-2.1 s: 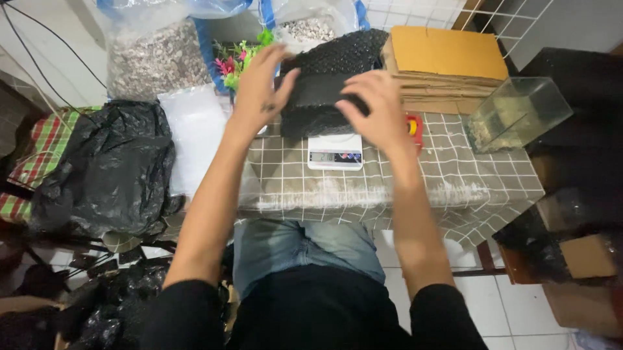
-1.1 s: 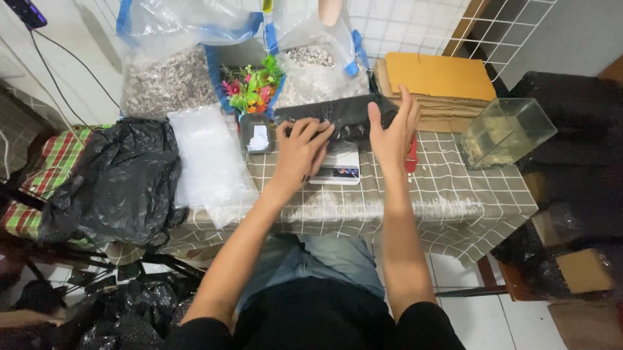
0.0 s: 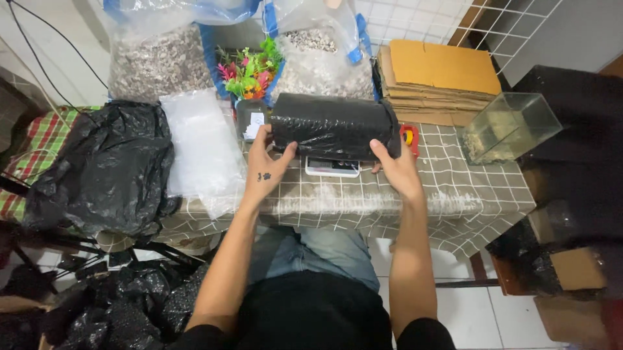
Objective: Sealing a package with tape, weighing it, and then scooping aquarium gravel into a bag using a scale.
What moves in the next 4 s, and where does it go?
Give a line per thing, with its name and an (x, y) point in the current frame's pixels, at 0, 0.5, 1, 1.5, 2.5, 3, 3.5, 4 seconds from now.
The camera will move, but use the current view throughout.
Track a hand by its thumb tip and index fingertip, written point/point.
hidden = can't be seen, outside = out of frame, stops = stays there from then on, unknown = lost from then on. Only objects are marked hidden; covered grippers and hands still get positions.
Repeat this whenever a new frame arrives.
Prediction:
black bubble-wrapped package: (333, 126) (328, 103) (331, 115) (331, 112) (325, 116) stops
left hand: (293, 144)/(282, 134) (284, 138)/(277, 106) (260, 129)/(266, 110) (316, 142)/(314, 100) (403, 166)/(418, 132) (406, 166)/(416, 136) stops
right hand: (372, 142)/(377, 137) (364, 136)/(387, 99) (358, 150)/(381, 115) (391, 132)/(401, 109) (409, 147)/(409, 149) (414, 161)/(410, 167) stops

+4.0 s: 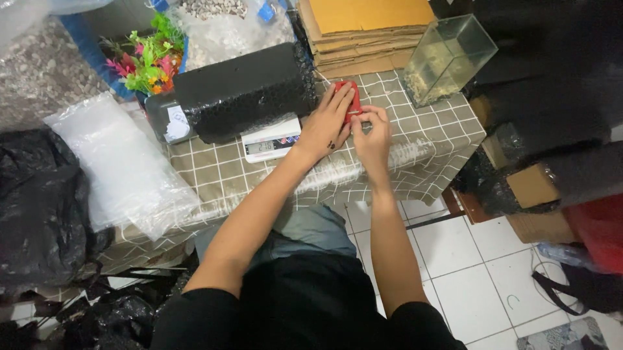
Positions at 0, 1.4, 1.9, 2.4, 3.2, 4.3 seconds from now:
left hand: (349, 125)/(352, 91) (330, 132)/(348, 112) (354, 93)/(357, 100) (354, 98)/(355, 102) (340, 107)/(349, 92) (342, 97)/(352, 87)
right hand: (353, 118)/(356, 122) (361, 99)/(376, 80) (369, 101)/(381, 81) (369, 101)/(382, 81) (371, 100)/(382, 75) (353, 104)/(371, 84)

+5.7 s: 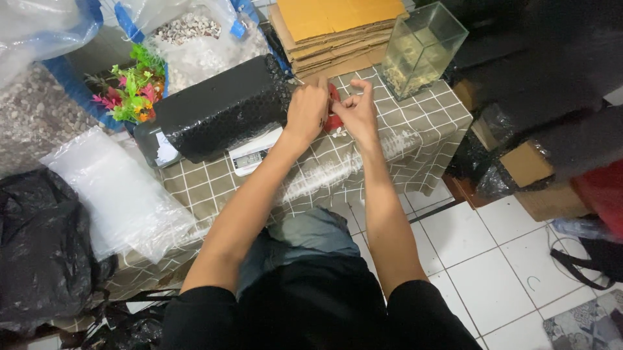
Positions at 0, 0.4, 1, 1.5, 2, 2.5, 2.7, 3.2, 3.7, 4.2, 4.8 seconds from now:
left hand: (320, 101)/(321, 92) (319, 102)/(321, 92) (322, 119)/(325, 107) (329, 114)/(328, 112) (332, 115)/(333, 113) (342, 145)/(338, 142) (319, 153)/(320, 151) (233, 145)/(233, 130) (226, 150)/(202, 131) (224, 149)/(191, 133) (250, 89)/(243, 70)
right hand: (333, 104)/(350, 85) (328, 104)/(347, 87) (333, 104)/(345, 86) (327, 93)/(349, 83) (327, 95)/(349, 82) (339, 88)/(350, 81) (344, 88)/(355, 80) (254, 139)/(249, 143) (239, 153)/(229, 148) (235, 150)/(231, 145) (268, 81)/(307, 44)

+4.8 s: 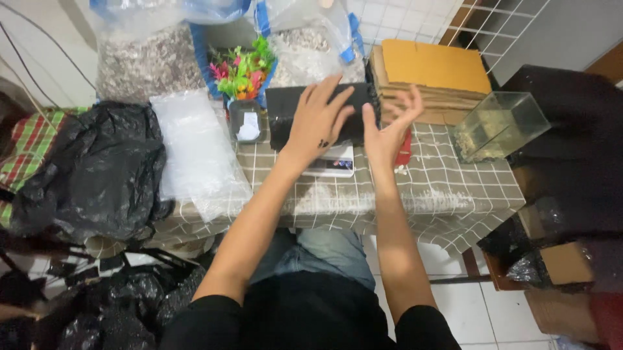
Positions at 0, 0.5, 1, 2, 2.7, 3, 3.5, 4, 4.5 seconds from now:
black bubble-wrapped package: (321, 116) (324, 114) (326, 115) (330, 108) (327, 115) (334, 113) (336, 127) stops
left hand: (353, 106)/(353, 89) (360, 125)/(357, 94) (353, 124)/(357, 96) (321, 131)/(306, 94) (322, 135)/(281, 90) (321, 132)/(296, 97) (325, 147)/(303, 100) (321, 148)/(300, 101) (323, 128)/(284, 88)
right hand: (366, 105)/(415, 88) (402, 108)/(436, 96) (384, 106)/(431, 80) (351, 115)/(390, 97) (338, 138)/(376, 109) (347, 121)/(389, 106) (360, 110)/(398, 104) (352, 132)/(418, 92) (363, 110)/(422, 82)

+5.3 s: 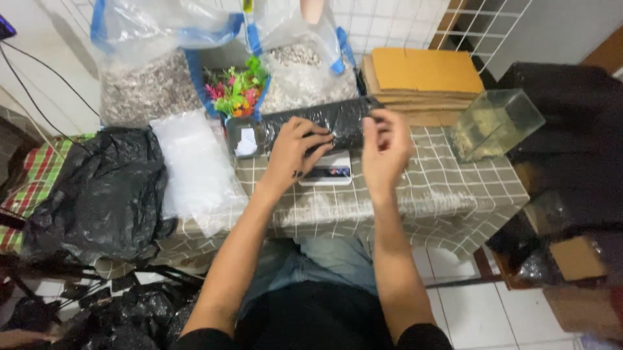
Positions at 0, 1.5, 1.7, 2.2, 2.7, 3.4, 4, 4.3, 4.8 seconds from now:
black bubble-wrapped package: (319, 127) (331, 131) (330, 128) (330, 128) (331, 128) (330, 139) (362, 133) (394, 145) (522, 206)
left hand: (332, 146)/(333, 141) (331, 150)/(331, 144) (330, 145)/(331, 140) (329, 148)/(329, 139) (328, 150)/(329, 131) (291, 149)/(272, 127) (317, 132)/(300, 108) (361, 142)/(345, 120) (529, 207)/(517, 158)
right hand: (368, 119)/(375, 111) (343, 149)/(339, 144) (349, 153)/(345, 149) (335, 165)/(335, 165) (349, 157)/(355, 167) (366, 137)/(374, 121) (399, 118)/(407, 106) (440, 128)/(492, 130) (573, 208)/(602, 204)

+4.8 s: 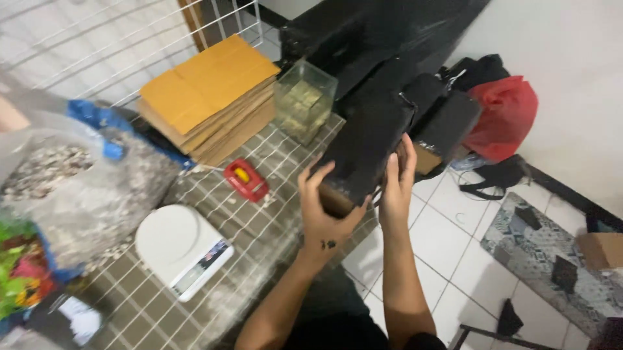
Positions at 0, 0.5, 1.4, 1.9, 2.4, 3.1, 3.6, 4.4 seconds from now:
black bubble-wrapped package: (365, 151) (394, 78) (360, 90) stops
clear plastic bag: outside outside outside outside outside outside (68, 299) (122, 259)
left hand: (369, 198)/(333, 163) (400, 109)/(398, 70) (321, 175)/(322, 148) outside outside outside (62, 314)/(3, 307) (140, 265)/(101, 257)
right hand: (394, 154)/(406, 134) (432, 66)/(441, 56) (318, 160)/(313, 158) outside/(124, 349) outside outside (93, 285)/(73, 284) (119, 250)/(97, 224)

